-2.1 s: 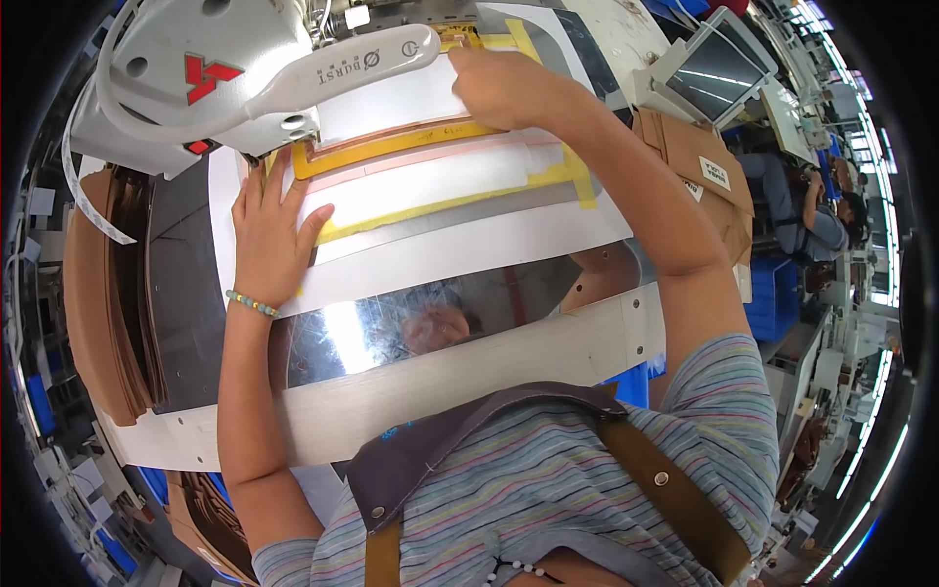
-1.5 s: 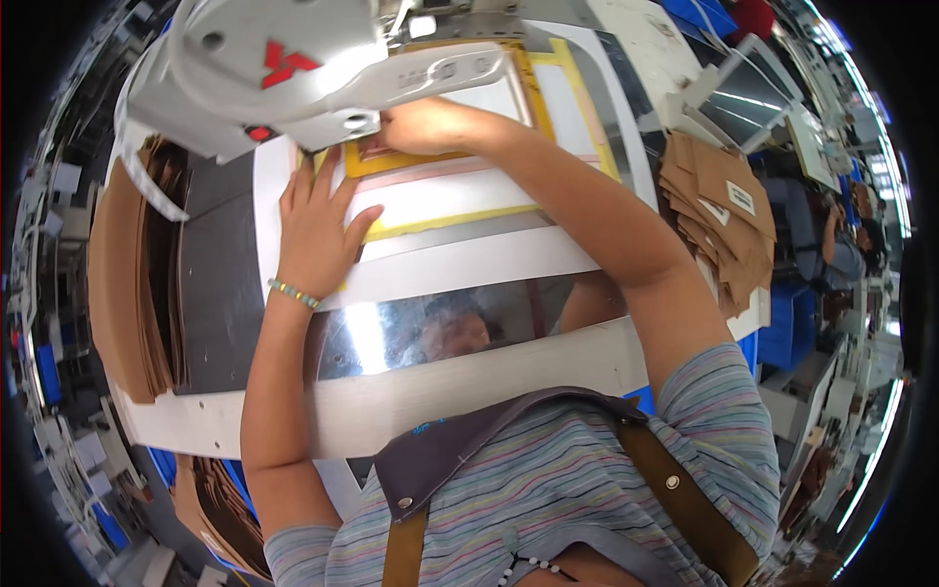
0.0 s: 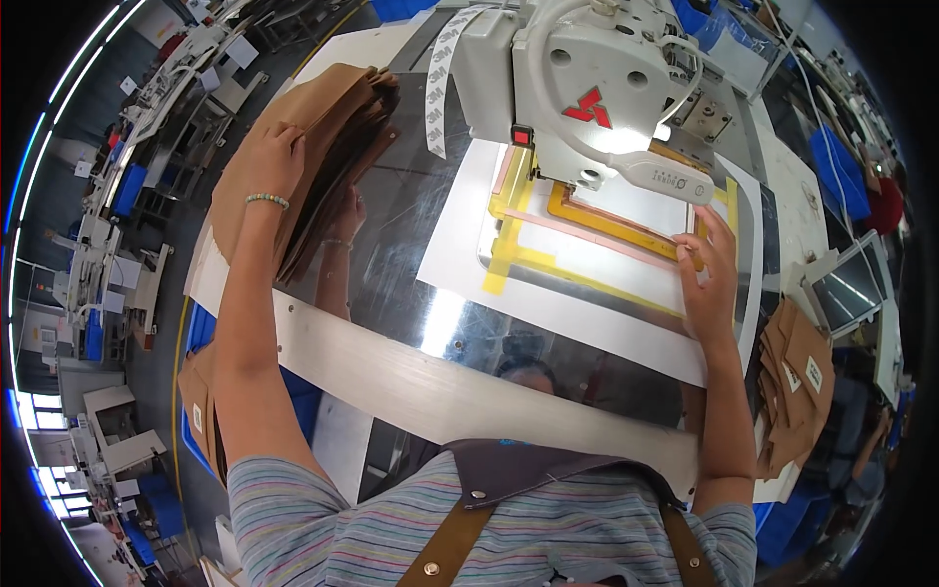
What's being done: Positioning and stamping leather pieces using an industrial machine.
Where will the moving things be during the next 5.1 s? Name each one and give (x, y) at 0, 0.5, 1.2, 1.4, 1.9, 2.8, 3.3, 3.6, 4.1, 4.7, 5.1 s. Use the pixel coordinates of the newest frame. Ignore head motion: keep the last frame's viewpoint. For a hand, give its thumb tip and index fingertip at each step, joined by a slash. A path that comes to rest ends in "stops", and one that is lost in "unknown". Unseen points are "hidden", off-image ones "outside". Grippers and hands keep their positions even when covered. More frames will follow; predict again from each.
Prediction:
large brown leather panel: (271, 147) (269, 136) (432, 191) (442, 187) (631, 207) (652, 213) (629, 204) (629, 205) (636, 206) (653, 214) (653, 214)
left hand: (302, 138)/(300, 132) (277, 95)/(276, 100) (341, 250)/(341, 239) (322, 243)/(328, 232) (480, 207)/(504, 196) (491, 233)/(508, 192) (507, 242)/(514, 206) (503, 238)/(506, 202) (498, 232)/(508, 198) (489, 230)/(504, 201) (489, 224)/(503, 197)
right hand: (686, 252)/(680, 243) (681, 258)/(676, 251) (524, 250)/(521, 242) (533, 249)/(531, 245) (703, 288)/(703, 289) (704, 310)/(716, 277) (711, 311)/(717, 279) (710, 312)/(716, 279) (708, 312)/(716, 279) (703, 313)/(714, 283) (825, 347)/(831, 335)

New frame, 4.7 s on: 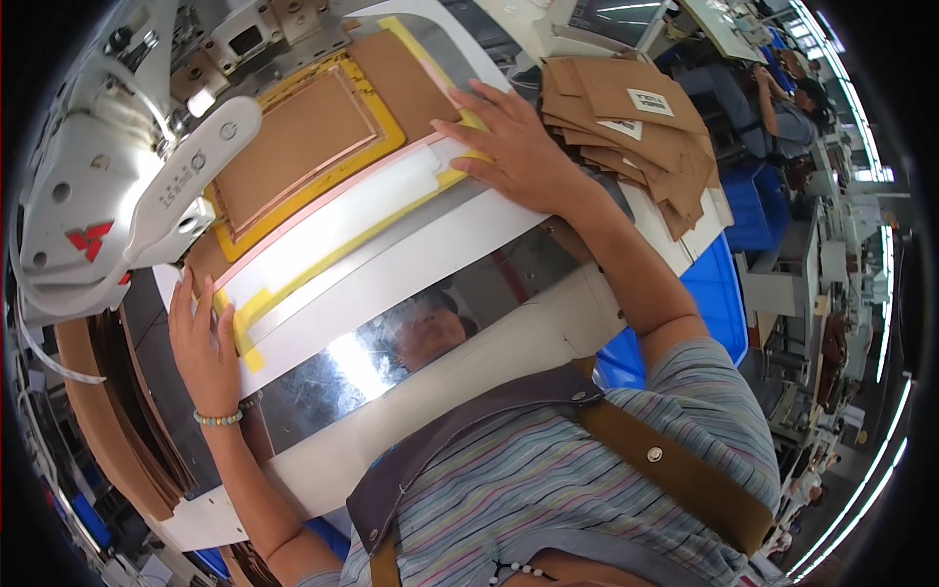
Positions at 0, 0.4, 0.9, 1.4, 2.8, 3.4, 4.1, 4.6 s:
small brown pocket piece with white label: (634, 92) (623, 86) (424, 61) (268, 169) (287, 141) (291, 128) (294, 174) (314, 208)
left hand: (222, 311)/(207, 278) (217, 307)/(203, 276) (207, 302)/(191, 264) (221, 244)/(223, 209) (216, 205)/(217, 172) (208, 194)/(212, 169) (198, 231)/(194, 215) (199, 304)/(189, 276)
right hand: (455, 163)/(440, 125) (634, 67)/(631, 52) (470, 36)/(461, 34) (278, 145)/(271, 145) (264, 198)/(237, 225) (258, 194)/(237, 215) (256, 179)/(231, 191) (270, 209)/(250, 220)

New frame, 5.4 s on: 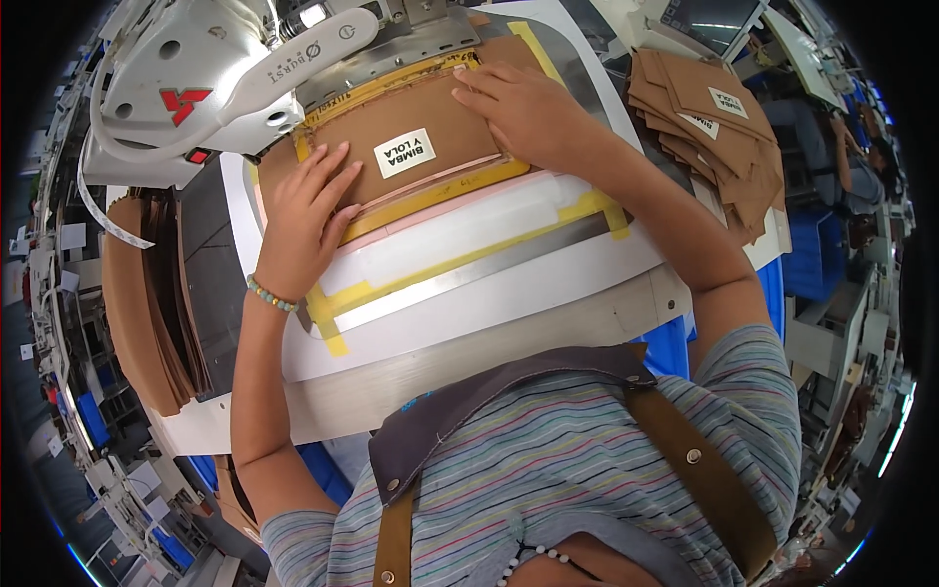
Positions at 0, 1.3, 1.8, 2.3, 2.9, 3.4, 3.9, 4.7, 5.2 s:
small brown pocket piece with white label: (402, 139) (347, 159) (310, 184) (267, 214) (260, 225) (251, 227) (248, 214) (240, 175) (250, 152)
left hand: (345, 208)/(356, 164) (385, 184)/(385, 143) (371, 183)/(365, 144) (342, 181)/(335, 147) (295, 229)/(294, 196) (330, 251)/(331, 198) (335, 247)/(334, 196) (326, 197)/(320, 151) (292, 171)/(290, 148)
right hand: (489, 116)/(461, 92) (452, 112)/(429, 105) (408, 130)/(391, 123) (403, 294)/(376, 264) (529, 459)/(476, 445) (381, 244)/(356, 217) (383, 236)/(352, 208) (391, 169)/(385, 160) (389, 175)/(387, 169)

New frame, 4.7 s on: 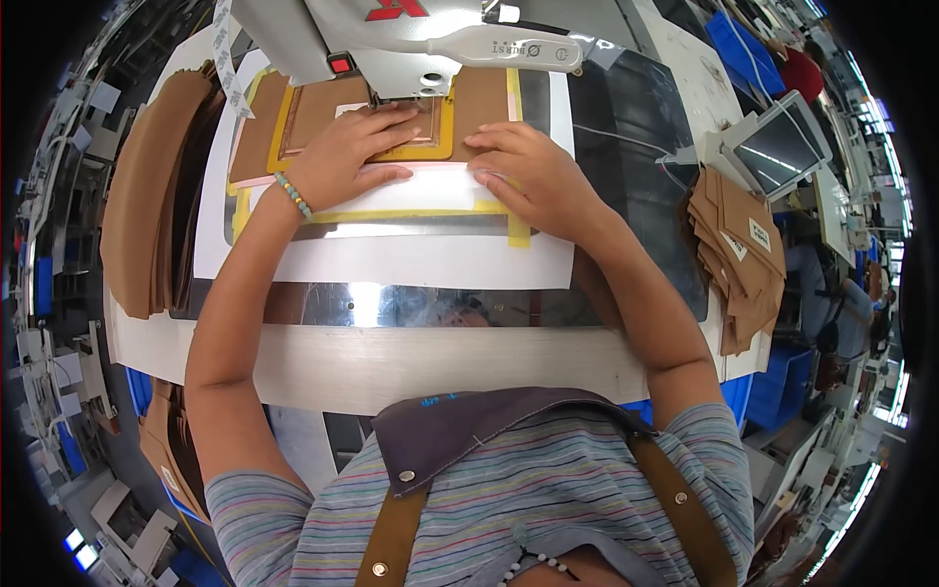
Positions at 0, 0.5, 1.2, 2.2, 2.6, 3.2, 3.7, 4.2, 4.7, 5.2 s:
large brown leather panel: (367, 117) (367, 117) (367, 117) (499, 99) (370, 105) (125, 426) (173, 432) (167, 452) (159, 450) (159, 450)
small brown pocket piece with white label: (357, 110) (370, 95) (375, 103) (501, 91) (358, 96) (127, 434) (175, 457) (170, 470) (161, 459) (161, 459)
thin white strip: hidden hidden hidden hidden hidden hidden hidden hidden (463, 146) (490, 108)
left hand: (404, 175)/(417, 130) (381, 135)/(386, 113) (255, 138)/(249, 112) (384, 116)/(370, 105) (244, 123)/(245, 128) (135, 515)/(120, 510) (188, 509)/(192, 523) (180, 428)/(161, 424) (164, 301)/(152, 271) (411, 183)/(406, 140)
right hand: (485, 179)/(479, 168) (479, 183)/(476, 177) (505, 240)/(507, 168) (492, 191)/(503, 164) (489, 186)/(497, 175) (500, 164)/(510, 160) (507, 164)/(515, 160) (504, 168)/(510, 163) (506, 151)/(505, 146) (532, 104)/(540, 109)

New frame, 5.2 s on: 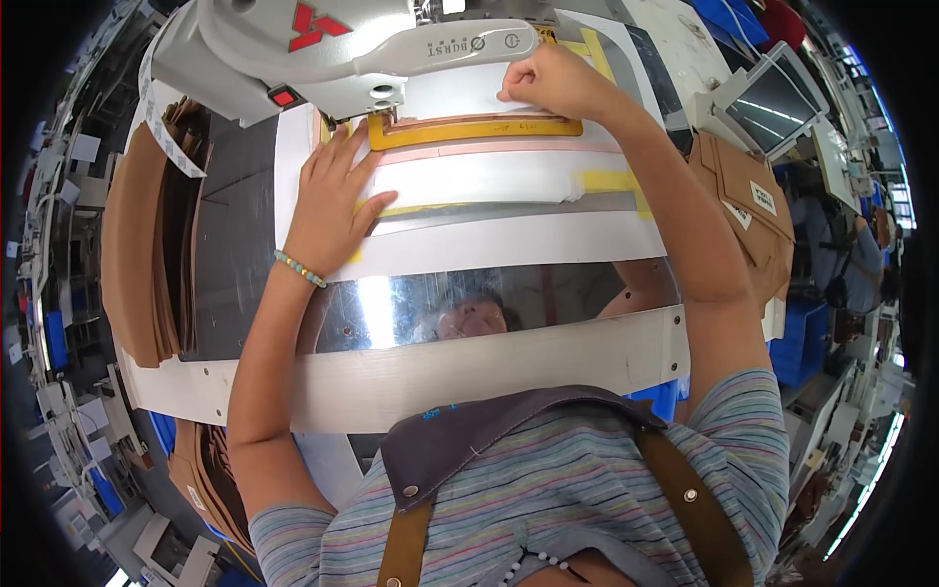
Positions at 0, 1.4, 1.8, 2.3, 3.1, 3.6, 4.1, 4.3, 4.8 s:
large brown leather panel: (129, 247) (129, 247) (129, 247) (129, 247) (129, 247) (124, 245) (110, 242) (174, 192) (231, 201)
left hand: (389, 195)/(377, 152) (390, 188)/(375, 141) (395, 188)/(377, 142) (398, 186)/(380, 143) (301, 164)/(281, 131) (153, 218)/(146, 201) (111, 179)/(110, 174) (212, 212)/(210, 197) (230, 280)/(217, 263)
right hand: (501, 93)/(511, 96) (543, 108)/(545, 105) (545, 112)/(547, 112) (477, 72)/(473, 76) (553, 127)/(527, 117) (541, 132)/(523, 122) (542, 143)/(524, 134) (522, 155)/(505, 145) (355, 212)/(348, 203)

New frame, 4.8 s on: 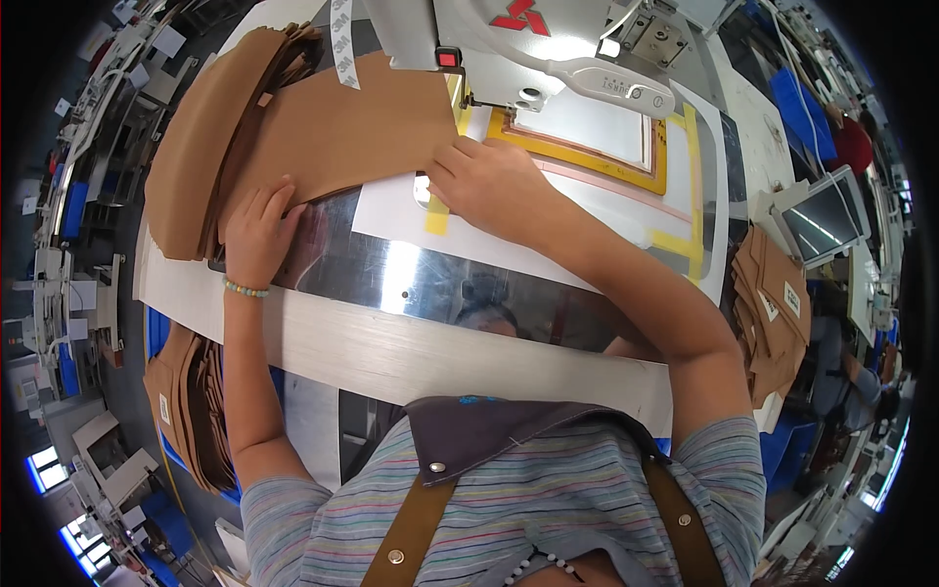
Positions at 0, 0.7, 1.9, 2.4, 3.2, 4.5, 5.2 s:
large brown leather panel: (340, 129) (350, 131) (384, 123) (481, 121) (356, 138) (363, 124) (513, 124)
thin white strip: (580, 132) (580, 132) (580, 132) (572, 134) (561, 137) (578, 136) hidden
left hand: (294, 206)/(289, 185) (236, 215)/(244, 200) (253, 191)/(259, 182) (301, 136)/(310, 125) (227, 206)/(228, 194) (229, 200)/(234, 190) (350, 131)/(357, 122)
right hand: (448, 188)/(446, 178) (463, 174)/(460, 173) (516, 180)/(514, 175) (590, 197)/(588, 191) (529, 97)/(515, 110) (474, 182)/(468, 174) (635, 202)/(630, 193)

